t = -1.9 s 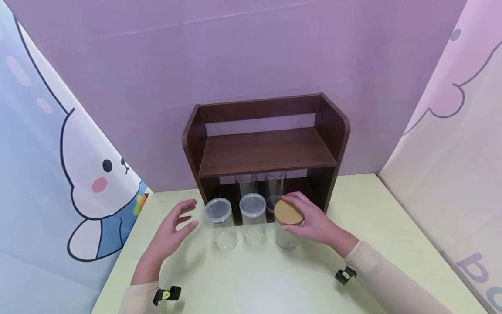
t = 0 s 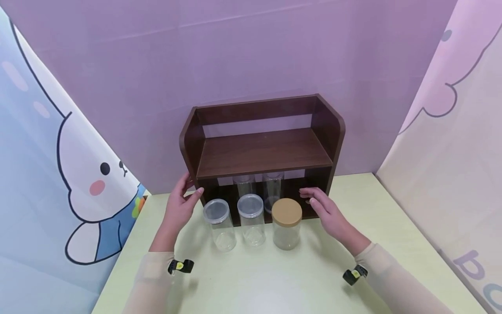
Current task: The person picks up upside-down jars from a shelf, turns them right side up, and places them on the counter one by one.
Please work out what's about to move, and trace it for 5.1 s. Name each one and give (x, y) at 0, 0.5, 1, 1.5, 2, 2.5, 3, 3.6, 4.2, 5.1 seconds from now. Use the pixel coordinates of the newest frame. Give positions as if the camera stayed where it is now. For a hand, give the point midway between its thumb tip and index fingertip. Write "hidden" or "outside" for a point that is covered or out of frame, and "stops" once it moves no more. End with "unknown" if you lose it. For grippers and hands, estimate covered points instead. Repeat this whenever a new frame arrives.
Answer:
tall clear plastic jar with clear lid: (272, 190) (272, 190) (272, 190) (272, 190) (272, 190) (272, 190) (273, 189) (273, 189) (284, 188) (291, 189)
right hand: (304, 196) (301, 199) (298, 198) (291, 195) (286, 194) (284, 194) (281, 193) (278, 193) (285, 194) (293, 202)

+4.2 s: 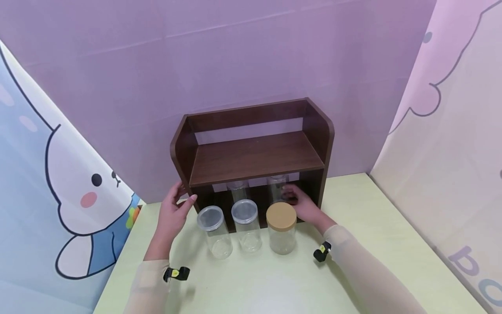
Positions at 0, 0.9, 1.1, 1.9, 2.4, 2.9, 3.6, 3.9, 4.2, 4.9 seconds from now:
tall clear plastic jar with clear lid: (278, 191) (285, 192) (287, 192) (298, 200) (306, 210) (312, 208) (319, 197) (319, 195) (316, 197) (296, 202)
left hand: (190, 186) (190, 186) (189, 186) (189, 186) (189, 186) (189, 186) (183, 188) (176, 192) (174, 193) (199, 196)
right hand: (280, 198) (288, 205) (291, 206) (300, 212) (307, 216) (315, 214) (324, 208) (323, 207) (321, 209) (303, 216)

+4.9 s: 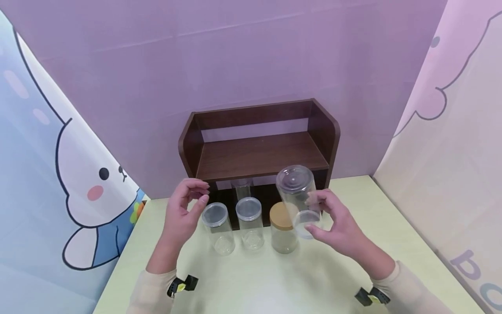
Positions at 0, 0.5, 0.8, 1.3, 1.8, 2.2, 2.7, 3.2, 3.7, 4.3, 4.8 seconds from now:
tall clear plastic jar with clear lid: (300, 201) (283, 209) (273, 215) (266, 219) (260, 224) (259, 224) (258, 223) (254, 211) (255, 211) (261, 211) (268, 217)
left hand: (205, 192) (221, 195) (231, 197) (239, 203) (250, 207) (252, 212) (246, 211) (222, 201) (220, 205) (234, 221) (245, 235)
right hand: (307, 214) (292, 222) (283, 228) (276, 232) (272, 236) (271, 235) (273, 230) (286, 216) (289, 210) (294, 201) (286, 199)

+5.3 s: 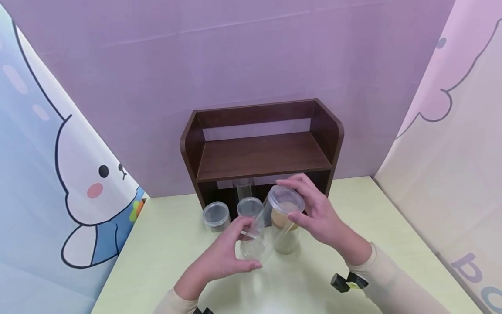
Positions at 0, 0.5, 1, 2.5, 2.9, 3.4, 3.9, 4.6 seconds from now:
tall clear plastic jar with clear lid: (271, 222) (273, 224) (297, 223) (324, 217) (321, 218) stops
left hand: (258, 244) (262, 246) (253, 244) (205, 232) (205, 231) (205, 231) (206, 230) (201, 227)
right hand: (279, 199) (276, 200) (295, 201) (325, 200) stops

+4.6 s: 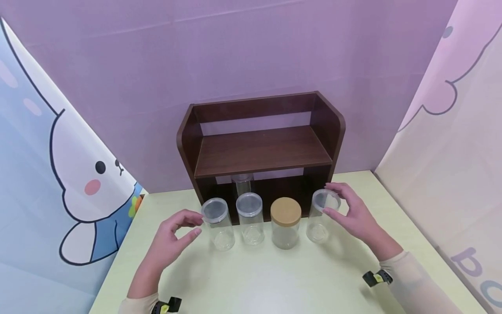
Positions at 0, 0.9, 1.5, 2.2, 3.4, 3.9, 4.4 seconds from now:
left hand: (199, 224) (190, 216) (190, 203) (194, 190) (191, 181) stops
right hand: (324, 199) (322, 196) (316, 198) (312, 202) (296, 204) (257, 201) (245, 201)

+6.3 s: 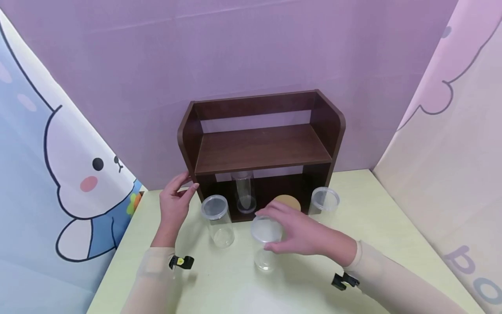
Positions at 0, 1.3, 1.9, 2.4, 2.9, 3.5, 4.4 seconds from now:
clear plastic jar with translucent lid: (266, 243) (296, 245) stops
left hand: (192, 178) (192, 178) (191, 178) (181, 180) (179, 189) (242, 209) (247, 202)
right hand: (259, 233) (291, 234) (292, 236) (292, 236) (294, 227) (297, 225) (299, 230)

